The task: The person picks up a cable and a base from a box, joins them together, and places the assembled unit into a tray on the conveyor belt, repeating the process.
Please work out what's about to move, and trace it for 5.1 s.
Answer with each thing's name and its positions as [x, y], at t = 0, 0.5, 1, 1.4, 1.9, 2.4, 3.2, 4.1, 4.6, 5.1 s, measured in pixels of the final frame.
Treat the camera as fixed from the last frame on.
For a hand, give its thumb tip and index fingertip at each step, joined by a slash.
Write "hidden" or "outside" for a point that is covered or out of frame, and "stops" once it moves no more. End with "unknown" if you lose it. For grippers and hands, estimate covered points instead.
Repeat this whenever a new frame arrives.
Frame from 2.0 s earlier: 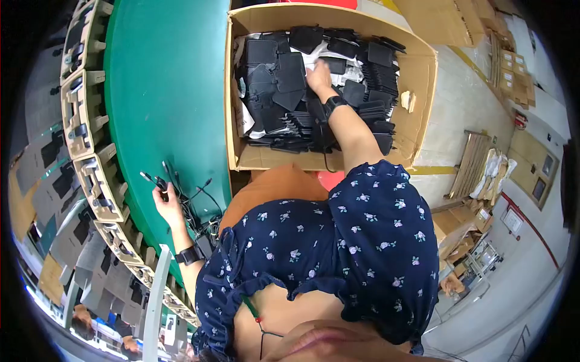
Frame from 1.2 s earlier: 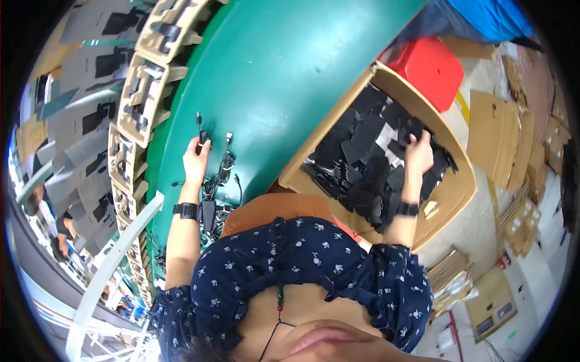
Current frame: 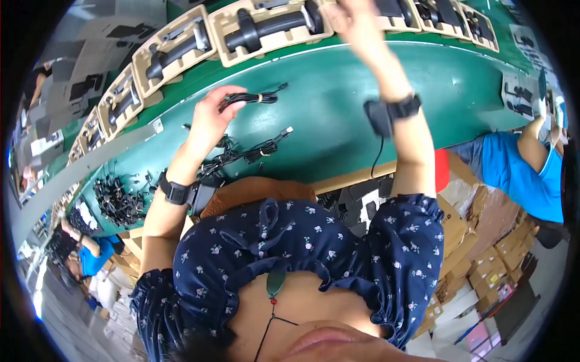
coiled black USB cable: [248, 98] [245, 151] [243, 154] [383, 14] hidden hidden hidden hidden hidden hidden
bunch of coiled black cables: [222, 159] [222, 159] [222, 159] [222, 159] [222, 159] [222, 159] [191, 167] [178, 131] [179, 136] [172, 153]
stack of black base plates: hidden hidden hidden hidden hidden hidden [304, 188] [287, 135] [249, 120] [250, 131]
left hand: [242, 103]/[241, 90] [245, 131]/[260, 139] [240, 136]/[248, 140] [204, 148]/[202, 134] [204, 152]/[203, 139] [196, 148]/[194, 135] [179, 178]/[174, 149] [169, 140]/[158, 133] [178, 143]/[167, 133] [170, 143]/[166, 145]
right hand: [326, 10]/outside [249, 131]/[244, 109] [257, 154]/[242, 131] [388, 7]/[398, 4] outside [403, 21]/[413, 15] [303, 197]/[318, 187] [299, 120]/[312, 105] [302, 100]/[320, 87] [303, 105]/[308, 80]

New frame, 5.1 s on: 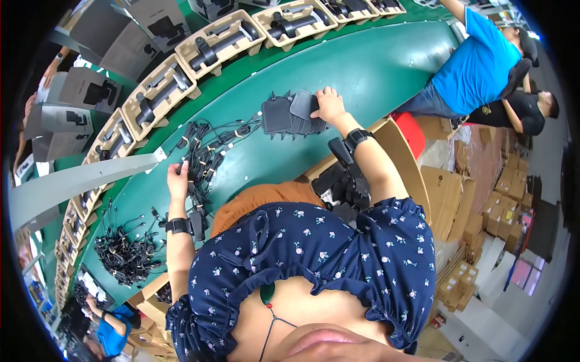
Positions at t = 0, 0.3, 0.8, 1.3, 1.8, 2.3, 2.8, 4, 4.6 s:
flat black base plate: [304, 104] [316, 76] [306, 16] [342, 17] stops
coiled black USB cable: [179, 168] [170, 167] [163, 160] [189, 151] [222, 111] [251, 100] [300, 28] hidden hidden
left hand: [187, 163]/[181, 167] [172, 169]/[166, 171] [164, 165]/[157, 164] [195, 153]/[187, 145] [249, 176]/[253, 181] [216, 142]/[215, 135] [184, 157]/[178, 150] [187, 161]/[181, 154] [186, 163]/[180, 158]
right hand: [316, 116]/[317, 94] [329, 73]/[323, 66] [307, 16]/[304, 16] [232, 77]/[224, 65] [223, 101]/[206, 114] [250, 107]/[254, 91] [294, 18]/[301, 14] [329, 20]/[329, 17] [318, 17]/[323, 16]

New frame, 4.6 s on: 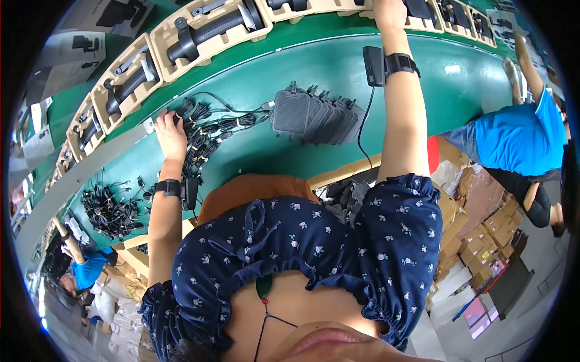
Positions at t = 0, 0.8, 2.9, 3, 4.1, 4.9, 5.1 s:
coiled black USB cable: [182, 110] [182, 105] [230, 85] [237, 80] outside hidden hidden
left hand: [181, 120]/[175, 114] [184, 118]/[175, 111] [256, 153]/[263, 145] [255, 153]/[260, 149] [188, 151]/[180, 145] [184, 152]/[177, 148] [181, 146]/[174, 142]
right hand: outside [295, 113]/[290, 81] [234, 89]/[220, 77] [241, 85]/[224, 76] outside outside [336, 27]/[342, 18]

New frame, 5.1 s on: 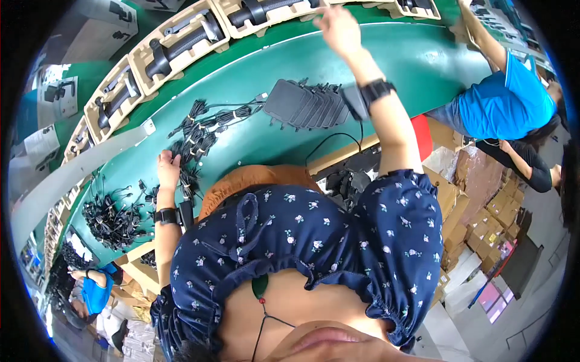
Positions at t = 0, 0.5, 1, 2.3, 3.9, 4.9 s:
flat black base plate: [283, 100] [273, 99] [280, 42] outside stops
coiled black USB cable: [176, 150] [175, 149] [186, 145] [179, 117] [283, 4] outside
left hand: [178, 155]/[171, 152] [182, 146]/[172, 143] [193, 145]/[183, 141] [189, 141]/[155, 128] [185, 123]/[180, 117] [183, 124]/[178, 122]
right hand: [317, 21]/[321, 13] [279, 107]/[283, 78] [295, 23]/[293, 19] [175, 115]/[174, 115] [280, 16]/[287, 14] outside

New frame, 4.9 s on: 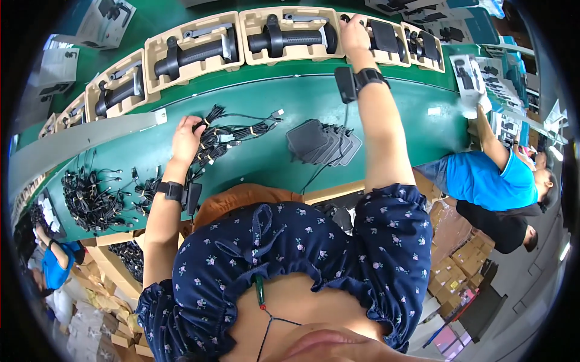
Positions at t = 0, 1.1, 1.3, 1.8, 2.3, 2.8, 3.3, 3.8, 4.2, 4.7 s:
coiled black USB cable: [211, 116] [205, 119] [208, 116] [187, 115] [203, 116] [212, 128] [217, 126] [241, 80] [225, 134] [324, 53]
flat black base plate: [304, 138] [304, 138] [297, 134] [302, 134] [275, 152] [344, 32] [336, 31] [369, 25] stops
left hand: [203, 127]/[199, 122] [199, 132]/[196, 123] [200, 128]/[196, 121] [184, 129]/[178, 127] [196, 129]/[191, 127] [204, 139]/[200, 135] [210, 136]/[205, 131] [223, 117]/[205, 93] [230, 140]/[235, 146] [237, 135]/[233, 122]
right hand: [340, 20]/[357, 18] [310, 68]/[311, 53] [303, 148]/[294, 119] [296, 164]/[283, 128] [281, 154]/[282, 145] [352, 24]/[348, 21] [332, 31]/[349, 20] [243, 79]/[234, 80] [237, 136]/[230, 124] [317, 55]/[324, 47]

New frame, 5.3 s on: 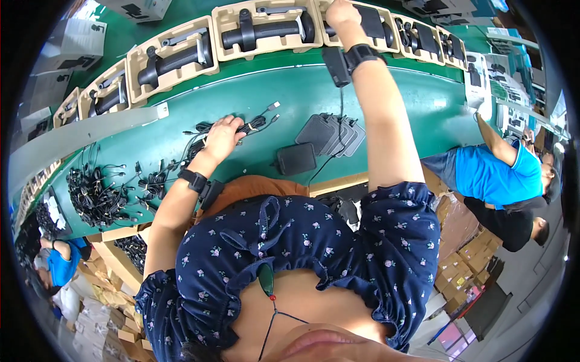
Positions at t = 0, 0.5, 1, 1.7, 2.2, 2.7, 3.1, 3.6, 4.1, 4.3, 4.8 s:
flat black base plate: [296, 159] [296, 159] [296, 159] [280, 145] [292, 110] [301, 21] stops
coiled black USB cable: [251, 125] [248, 128] [245, 129] [228, 120] [221, 122] [230, 131] [234, 127] [239, 110] [228, 123] [228, 125] [225, 164]
left hand: [241, 136]/[239, 127] [240, 138]/[237, 130] [232, 143]/[232, 131] [222, 133]/[218, 126] [215, 141]/[208, 136] [223, 149]/[218, 142] [227, 145]/[222, 138] [218, 127]/[194, 103] [243, 138]/[245, 131] [241, 142]/[244, 146] [224, 155]/[233, 163]
right hand: [324, 6]/[332, 5] [325, 13]/[327, 8] [327, 12]/[331, 5] [292, 156]/[284, 126] [301, 95]/[297, 92] [308, 3]/[303, 2] [296, 15]/[295, 6] [236, 120]/[232, 107] [231, 118]/[223, 112] [226, 135]/[221, 108] [239, 166]/[220, 149]

